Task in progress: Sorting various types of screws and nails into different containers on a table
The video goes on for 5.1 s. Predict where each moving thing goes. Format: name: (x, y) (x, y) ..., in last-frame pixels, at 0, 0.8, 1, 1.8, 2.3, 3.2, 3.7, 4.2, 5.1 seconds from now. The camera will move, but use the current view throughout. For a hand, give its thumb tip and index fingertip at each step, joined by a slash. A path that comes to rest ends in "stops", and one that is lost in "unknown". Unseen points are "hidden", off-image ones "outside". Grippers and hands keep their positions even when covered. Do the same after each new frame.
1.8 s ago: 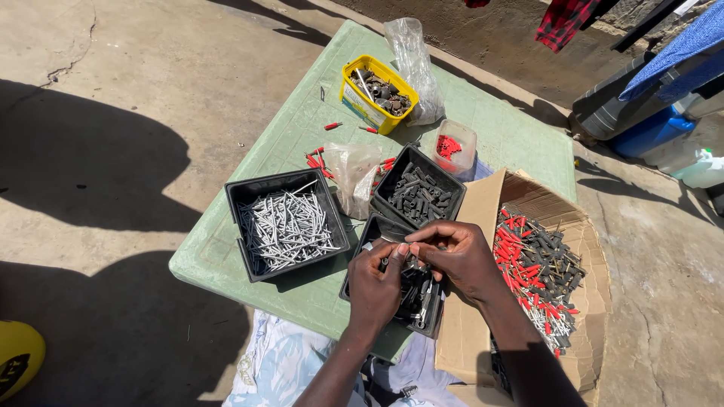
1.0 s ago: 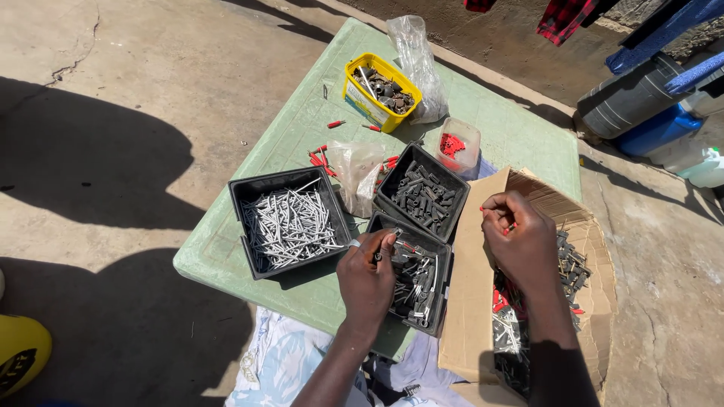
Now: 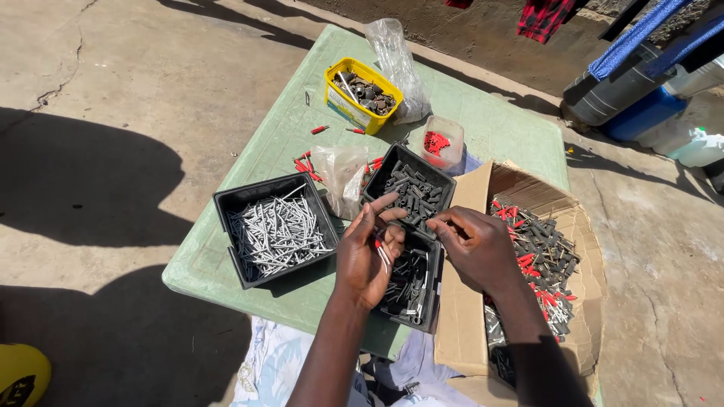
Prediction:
red sleeved pin: (379, 245) (397, 248) (403, 233) (430, 220) (424, 219) (388, 243) (388, 214) (405, 228) (432, 219)
white nail: (384, 258) hidden hidden hidden hidden hidden hidden (400, 188) hidden
left hand: (369, 204)/(395, 197) (355, 214)/(367, 218) (326, 207)/(344, 200) (353, 220)/(360, 224) (387, 220)/(392, 204) (386, 235)/(391, 241) (384, 205)/(388, 211) (399, 219)/(406, 220) (398, 222)/(405, 219)
right hand: (435, 215)/(433, 221) (402, 252)/(399, 266) (405, 242)/(399, 253) (431, 229)/(425, 226) (428, 223)/(419, 220) (393, 241)/(392, 261) (400, 217)/(387, 227) (410, 195)/(402, 202) (436, 217)/(431, 215)

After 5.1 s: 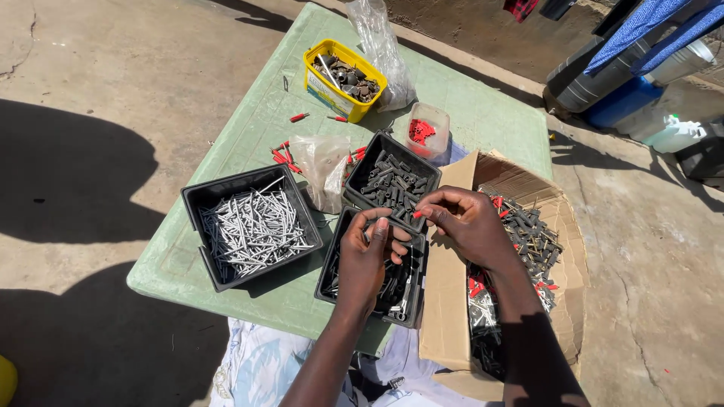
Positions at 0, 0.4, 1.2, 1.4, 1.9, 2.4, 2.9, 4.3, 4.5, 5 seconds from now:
small bunch of white nails: hidden hidden hidden hidden hidden hidden hidden (410, 235) (428, 232) (430, 218)
left hand: (383, 217)/(391, 213) (379, 224)/(388, 222) (420, 270)/(396, 245) (406, 265)/(394, 240) (408, 251)/(407, 246) (407, 216)/(417, 234) (407, 280)/(409, 272) (396, 221)/(407, 228) (366, 219)/(387, 218) (395, 140)/(398, 142)
right hand: (422, 212)/(417, 209) (503, 201)/(504, 208) (426, 208)/(429, 215) (424, 212)/(427, 218) (424, 209)/(425, 216) (430, 208)/(432, 214) (431, 208)/(432, 216) (407, 244)/(428, 252) (416, 229)/(435, 238) (424, 219)/(440, 228)

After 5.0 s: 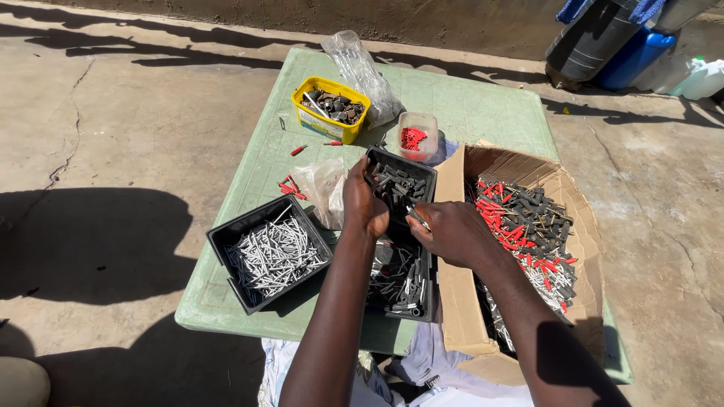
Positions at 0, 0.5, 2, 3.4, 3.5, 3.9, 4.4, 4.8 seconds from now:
small bunch of white nails: (419, 218) (398, 219) (383, 213) hidden hidden hidden hidden hidden
black plastic plug: hidden hidden (351, 226) (319, 239) (347, 248) (359, 242) hidden hidden
left hand: (371, 155)/(375, 156) (398, 229)/(383, 205) (344, 224)/(353, 217) (292, 222)/(328, 207) (307, 222)/(349, 210) (332, 221)/(365, 208) (385, 243)/(385, 233) (405, 281)/(398, 258)
right hand: (412, 220)/(430, 225) (399, 226)/(391, 209) (398, 215)/(403, 234) (376, 250)/(372, 228) (368, 255)/(357, 226) (369, 258)/(363, 240) (407, 208)/(401, 193) (400, 220)/(396, 213)

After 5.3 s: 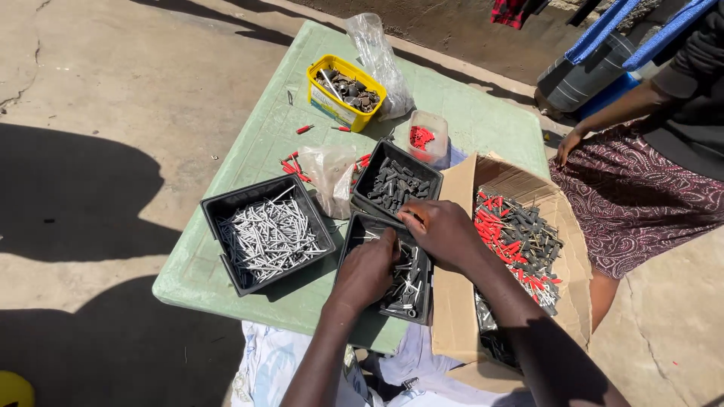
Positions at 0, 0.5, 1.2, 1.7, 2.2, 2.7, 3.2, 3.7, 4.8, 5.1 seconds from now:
bunch of long white nails: hidden hidden (383, 224) (365, 217) (377, 206) (350, 213) hidden hidden hidden hidden
black plastic plug: hidden hidden hidden hidden (350, 216) (369, 229) (388, 240) (393, 232) hidden hidden
left hand: (384, 268)/(392, 240) (399, 263)/(408, 246) (364, 217)/(367, 211) (380, 222)/(376, 212) (337, 210)/(345, 200) (402, 249)/(406, 259) (382, 226)/(391, 221) (387, 230)/(383, 212) (391, 227)/(385, 225) (386, 227)/(390, 224)
right hand: (403, 212)/(397, 206) (413, 208)/(407, 206) (383, 237)/(381, 241) (385, 226)/(392, 247) (396, 220)/(395, 242) (370, 215)/(365, 232) (403, 203)/(398, 206) (396, 239)/(383, 217) (394, 242)/(388, 228) (416, 203)/(412, 182)

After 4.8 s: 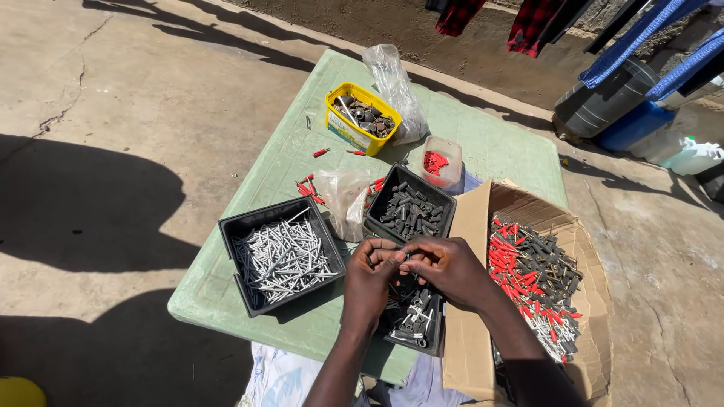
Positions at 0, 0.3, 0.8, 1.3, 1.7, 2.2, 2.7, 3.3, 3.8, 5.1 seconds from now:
bent white nail: hidden hidden hidden (386, 243) (392, 253) (413, 244) (399, 247) (447, 214) (519, 208) (406, 243)
red sleeved pin: hidden hidden hidden hidden (382, 246) hidden hidden (433, 223) (513, 242) hidden
left hand: (401, 251)/(395, 248) (396, 251)/(400, 248) (401, 293)/(405, 283) (386, 247)/(392, 247) (376, 240)/(377, 240) (387, 243)/(391, 238) (400, 251)/(393, 238) (402, 251)/(398, 248) (393, 248)/(395, 246) (405, 248)/(407, 236)
right hand: (404, 266)/(398, 252) (426, 228)/(423, 206) (435, 224)/(427, 226) (410, 254)/(400, 247) (398, 265)/(395, 280) (407, 258)/(403, 243) (400, 263)/(394, 243) (438, 231)/(434, 218) (517, 226)/(510, 213) (424, 248)/(414, 244)

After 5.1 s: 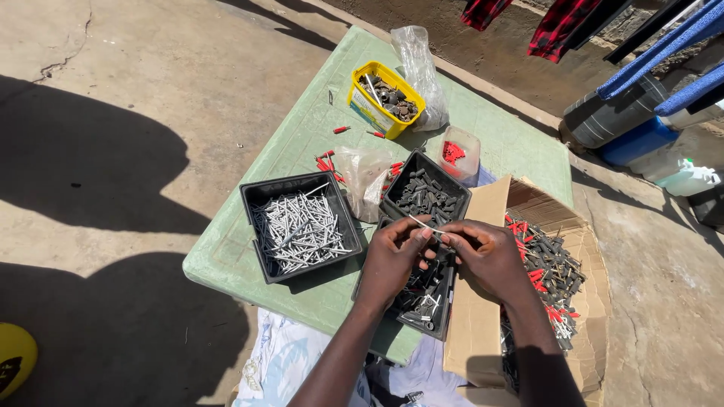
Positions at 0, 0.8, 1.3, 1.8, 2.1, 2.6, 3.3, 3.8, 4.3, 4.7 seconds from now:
bunch of white nails with red tips: hidden hidden hidden hidden hidden hidden hidden (419, 246) (426, 232) (425, 224)
left hand: (427, 230)/(428, 219) (381, 214)/(377, 208) (404, 235)/(405, 228) (391, 222)/(393, 220) (407, 224)/(415, 222) (404, 219)/(407, 225) (375, 207)/(384, 208) (367, 208)/(378, 207) (418, 225)/(426, 231) (400, 215)/(414, 222)
right hand: (445, 232)/(436, 227) (411, 267)/(403, 258) (399, 285)/(414, 283) (406, 257)/(403, 252) (429, 222)/(416, 213) (415, 240)/(410, 217) (401, 258)/(414, 257) (410, 244)/(419, 252) (425, 225)/(417, 225) (424, 227)/(416, 233)

